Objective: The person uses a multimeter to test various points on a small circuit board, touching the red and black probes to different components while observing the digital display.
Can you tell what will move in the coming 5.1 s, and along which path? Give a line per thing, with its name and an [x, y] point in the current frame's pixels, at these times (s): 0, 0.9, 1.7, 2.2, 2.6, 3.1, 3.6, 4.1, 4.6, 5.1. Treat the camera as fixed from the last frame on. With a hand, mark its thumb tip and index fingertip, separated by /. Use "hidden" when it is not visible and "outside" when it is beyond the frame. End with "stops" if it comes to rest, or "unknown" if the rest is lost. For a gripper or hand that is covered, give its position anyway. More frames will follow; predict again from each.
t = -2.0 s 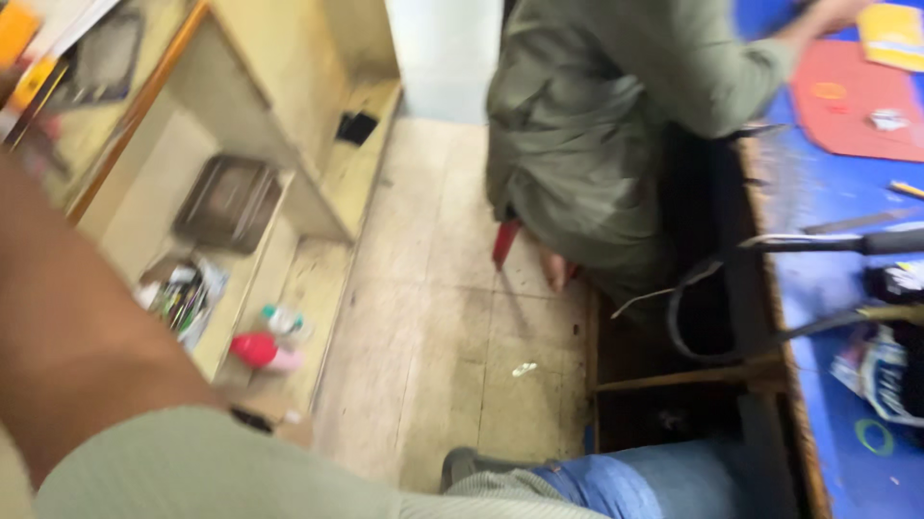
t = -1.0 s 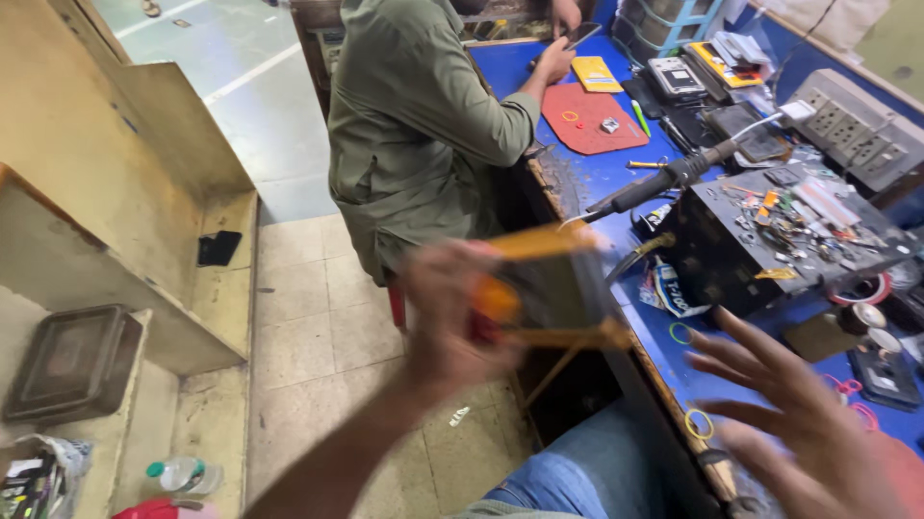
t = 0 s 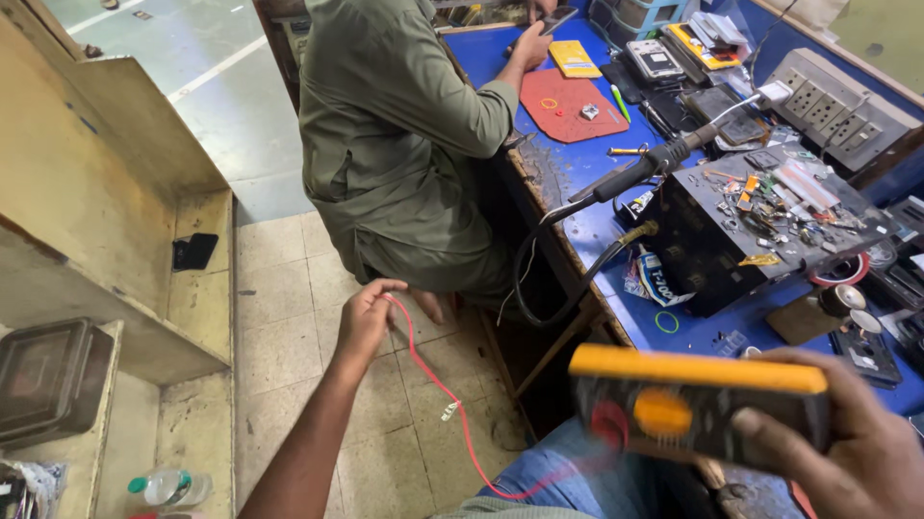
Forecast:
orange and black digital multimeter: [696, 411] [785, 412] [834, 442] outside [840, 391] [817, 334] stops
red test probe with lead: [378, 296] hidden hidden [501, 396] [433, 392] [798, 499] [905, 500] outside outside outside
black test probe with lead: hidden hidden hidden [524, 401] [438, 392] [576, 442] outside outside outside outside
left hand: [393, 303]/[408, 288] [730, 414]/[744, 393] [751, 446]/[757, 394] [511, 409]/[506, 401] [447, 396]/[439, 409] outside outside outside outside outside
right hand: [728, 416]/[752, 359] [844, 415]/[856, 372] outside outside outside outside/[810, 501] outside outside outside outside

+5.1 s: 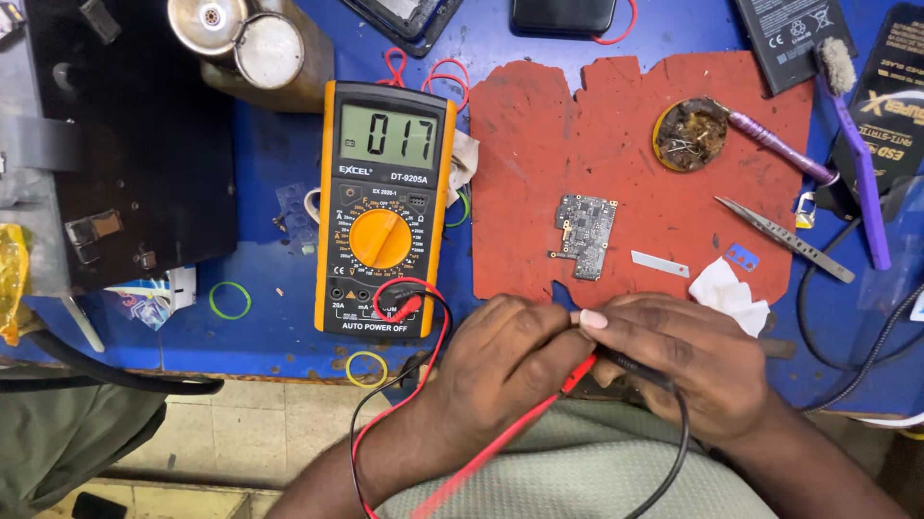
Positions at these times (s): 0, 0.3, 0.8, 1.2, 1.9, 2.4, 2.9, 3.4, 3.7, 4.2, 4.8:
orange and black digital multimeter: [384, 212] [384, 212] [384, 212] [384, 212] [384, 204] [377, 206] [380, 202] [387, 202] [371, 192] stops
red test probe with lead: [577, 372] [578, 366] [624, 337] [627, 344] [632, 356] [629, 355] [630, 354] [631, 351] [641, 348] [648, 341] [646, 332]
black test probe with lead: [630, 363] [608, 350] [506, 335] [516, 339] [540, 362] [539, 358] [538, 355] [539, 351] [544, 353] [534, 347] [535, 334]
left hand: [575, 355]/[587, 328] [572, 358]/[590, 319] [546, 328]/[523, 313] [558, 332]/[532, 319] [387, 233]/[364, 210] [387, 229]/[376, 226] [385, 239]/[374, 208] [383, 246]/[385, 204] [431, 269]/[430, 216] [571, 345]/[576, 307] [570, 327]/[570, 298]
right hand: [605, 357]/[601, 311] [608, 343]/[589, 300] [609, 334]/[637, 326] [598, 343]/[625, 339] [597, 353]/[633, 357] [597, 354]/[633, 360] [597, 351]/[632, 359] [598, 343]/[632, 354] [604, 338]/[641, 346] [609, 332]/[641, 337] [611, 327]/[643, 328]

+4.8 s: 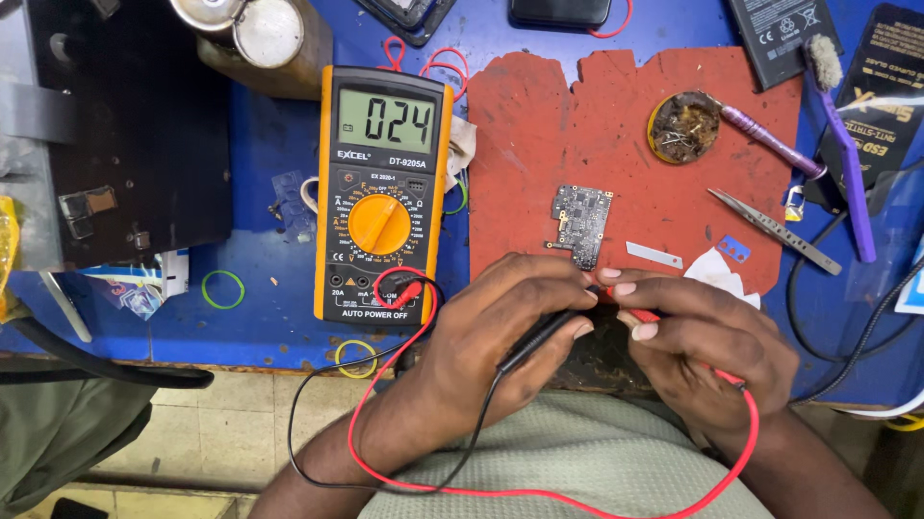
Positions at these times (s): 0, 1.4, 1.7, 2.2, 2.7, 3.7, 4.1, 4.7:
red test probe with lead: [655, 324] [705, 239] [668, 290] [542, 306] [557, 271] [563, 263] [561, 262] [562, 275]
black test probe with lead: [547, 330] [550, 293] [622, 282] [755, 263] [708, 254] [698, 263] [696, 260] [711, 264]
left hand: [582, 322]/[582, 293] [553, 290]/[568, 234] [591, 299]/[597, 264] [557, 271]/[569, 238] [562, 272]/[574, 222] [558, 286]/[575, 232] [558, 287]/[572, 235] [562, 283]/[571, 250]
right hand: [620, 320]/[654, 321] [668, 234]/[683, 218] [663, 276]/[665, 247] [710, 244]/[720, 227] [664, 244]/[684, 228] [645, 253]/[683, 233] [642, 250]/[679, 229] [655, 272]/[667, 251]

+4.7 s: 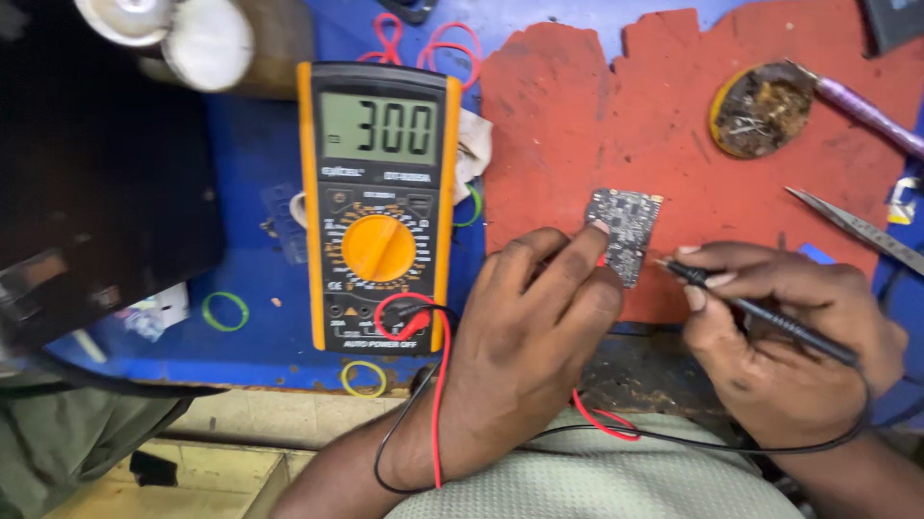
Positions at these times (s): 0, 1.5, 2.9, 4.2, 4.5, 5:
red test probe with lead: [591, 310] [605, 294] [603, 295] [595, 297] stops
right hand: [692, 309]/[710, 289] [692, 284]/[723, 266] [688, 288]/[725, 272] [680, 288]/[713, 271] stops

